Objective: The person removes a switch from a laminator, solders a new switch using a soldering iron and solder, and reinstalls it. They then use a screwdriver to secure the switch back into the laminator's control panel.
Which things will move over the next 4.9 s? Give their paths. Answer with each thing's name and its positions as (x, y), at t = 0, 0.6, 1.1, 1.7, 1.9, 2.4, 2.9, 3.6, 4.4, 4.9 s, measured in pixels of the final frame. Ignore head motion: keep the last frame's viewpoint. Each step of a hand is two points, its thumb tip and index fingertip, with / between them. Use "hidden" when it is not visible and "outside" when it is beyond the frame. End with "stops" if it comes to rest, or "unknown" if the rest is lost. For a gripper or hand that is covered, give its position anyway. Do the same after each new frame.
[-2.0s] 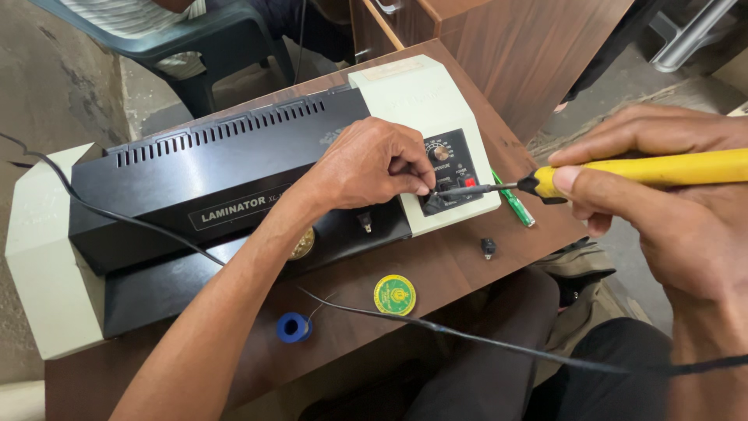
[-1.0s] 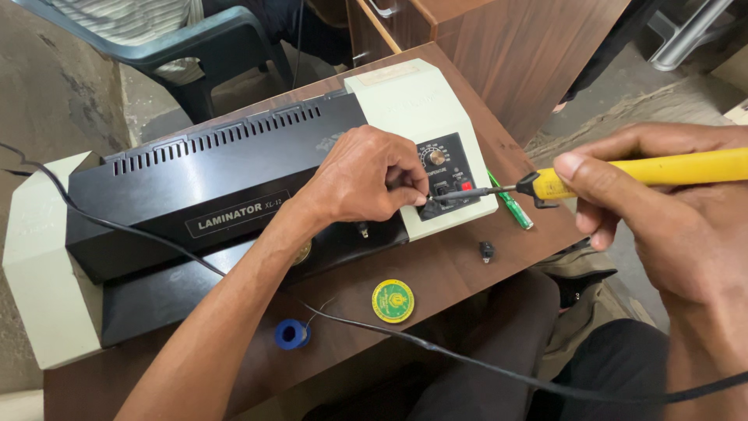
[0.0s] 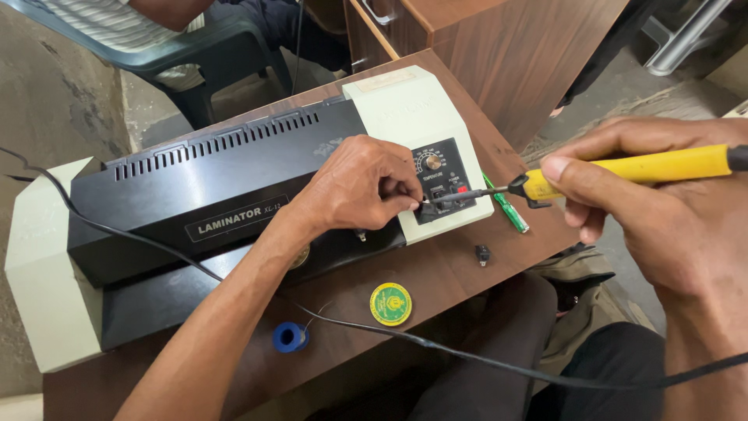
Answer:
yellow soldering iron: (614, 173) (620, 294) (617, 324) (570, 333) (552, 329) (531, 332) (508, 345) (548, 323) (553, 311) (581, 266)
small black wired switch: (422, 203) (414, 199) (417, 201) (409, 197) (411, 197) (408, 195) (407, 192) (410, 196) stops
left hand: (408, 205)/(413, 199) (407, 205)/(404, 193) (438, 227)/(411, 215) (406, 201)/(401, 189) (405, 204)/(398, 192) (399, 201)/(396, 191) (397, 197)/(398, 186) (399, 203)/(404, 186) stops
right hand: (561, 163)/(555, 165) (598, 271)/(598, 255) (597, 290)/(600, 279) (555, 308)/(556, 294) (533, 310)/(534, 292) (511, 313)/(522, 300) (477, 331)/(499, 322) (527, 303)/(533, 288) (529, 290)/(534, 273) (548, 249)/(549, 231)

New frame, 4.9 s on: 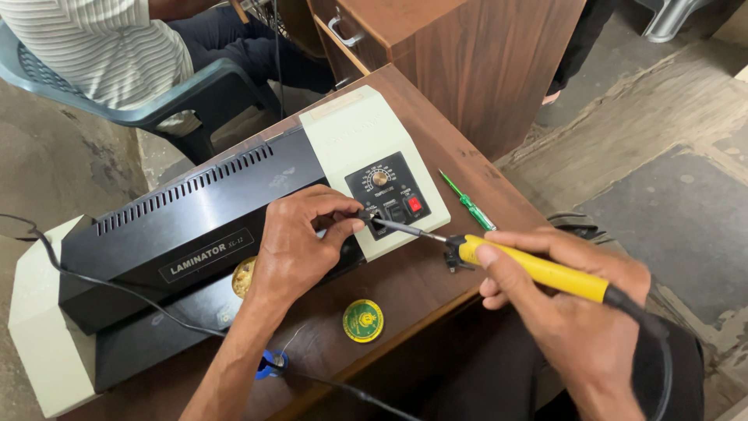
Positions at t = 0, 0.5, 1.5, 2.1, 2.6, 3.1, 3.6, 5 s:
yellow soldering iron: (524, 264) (529, 236) (528, 224) (529, 222) (534, 211) (532, 213) (534, 214) (529, 185)
right hand: (489, 250)/(491, 232) (496, 218)/(492, 215) (487, 205)/(487, 201) (485, 206)/(485, 199) (492, 192)/(490, 193) (496, 195)/(494, 194) (499, 195)/(497, 196) (489, 174)/(485, 175)

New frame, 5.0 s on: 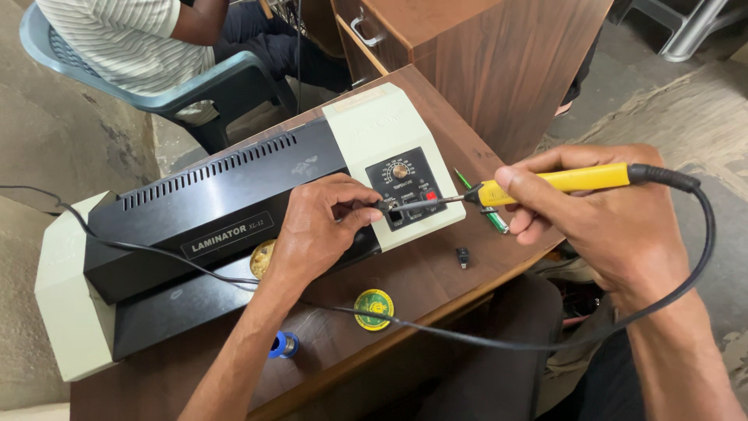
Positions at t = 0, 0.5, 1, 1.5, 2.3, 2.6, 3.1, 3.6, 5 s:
yellow soldering iron: (545, 184) (548, 183) (549, 174) (550, 179) (550, 181) (550, 171) (548, 169) (546, 157) (571, 171)
right hand: (507, 172)/(501, 173) (512, 172)/(504, 175) (516, 166)/(510, 171) (515, 168)/(512, 176) (518, 170)/(510, 176) (520, 158)/(515, 169) (516, 163)/(510, 166) (511, 153)/(507, 159) (540, 155)/(530, 158)

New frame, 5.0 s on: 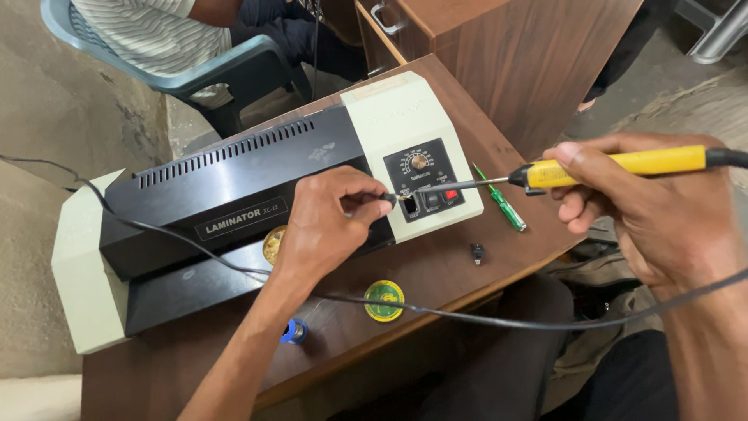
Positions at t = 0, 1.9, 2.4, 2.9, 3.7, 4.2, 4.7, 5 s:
yellow soldering iron: (602, 166) (681, 278) (609, 312) outside (128, 416) (112, 401) stops
left hand: (387, 204)/(384, 190) (388, 199)/(390, 200) (358, 202)/(361, 179) outside (147, 418)/(127, 395) unknown
right hand: (570, 148)/(558, 151) (736, 302)/(723, 285) (664, 309)/(661, 290) outside/(205, 419) (173, 418)/(133, 393) (211, 416)/(189, 395) (499, 223)/(504, 204) (516, 214)/(526, 203)

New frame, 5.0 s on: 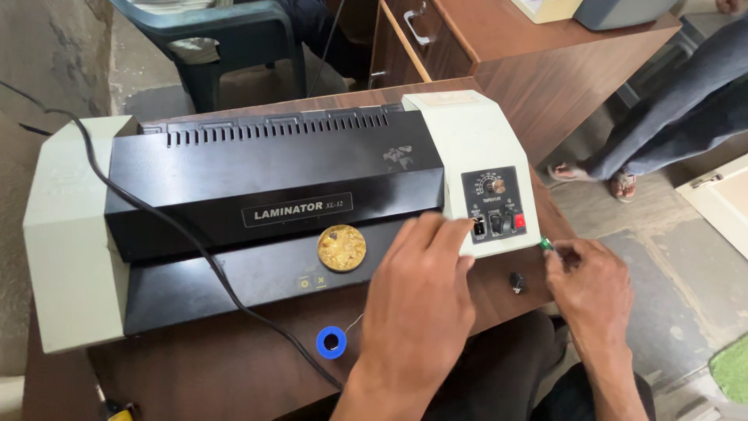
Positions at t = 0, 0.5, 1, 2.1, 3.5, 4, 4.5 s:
green tester screwdriver: (546, 244) (610, 242) (512, 241) (513, 232) (502, 231) (515, 233) (550, 241)
left hand: (460, 263)/(466, 230) (458, 230)/(475, 208) (447, 233)/(465, 208) (447, 260)/(464, 219) (449, 246)/(461, 214) (465, 252)/(466, 240) (462, 265)/(475, 227)
right hand: (552, 253)/(559, 244) (644, 253)/(655, 243) (532, 246)/(541, 228) (549, 227)/(561, 207) (530, 236)/(546, 213) (544, 241)/(568, 221) (562, 252)/(584, 236)

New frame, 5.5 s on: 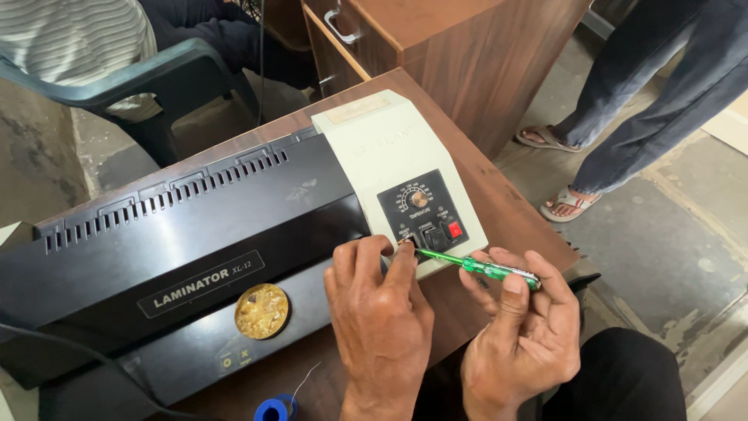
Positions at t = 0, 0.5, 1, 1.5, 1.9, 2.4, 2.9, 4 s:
green tester screwdriver: (484, 269) (487, 266) (456, 280) (442, 273) (415, 265) (413, 266) (422, 266) (465, 265)
right hand: (516, 272)/(533, 253) (521, 273)/(532, 252) (471, 283)/(486, 265) (460, 267)/(472, 251) (435, 263)/(435, 251) (433, 254)/(433, 241) (441, 253)/(448, 239) (492, 259)/(513, 244)

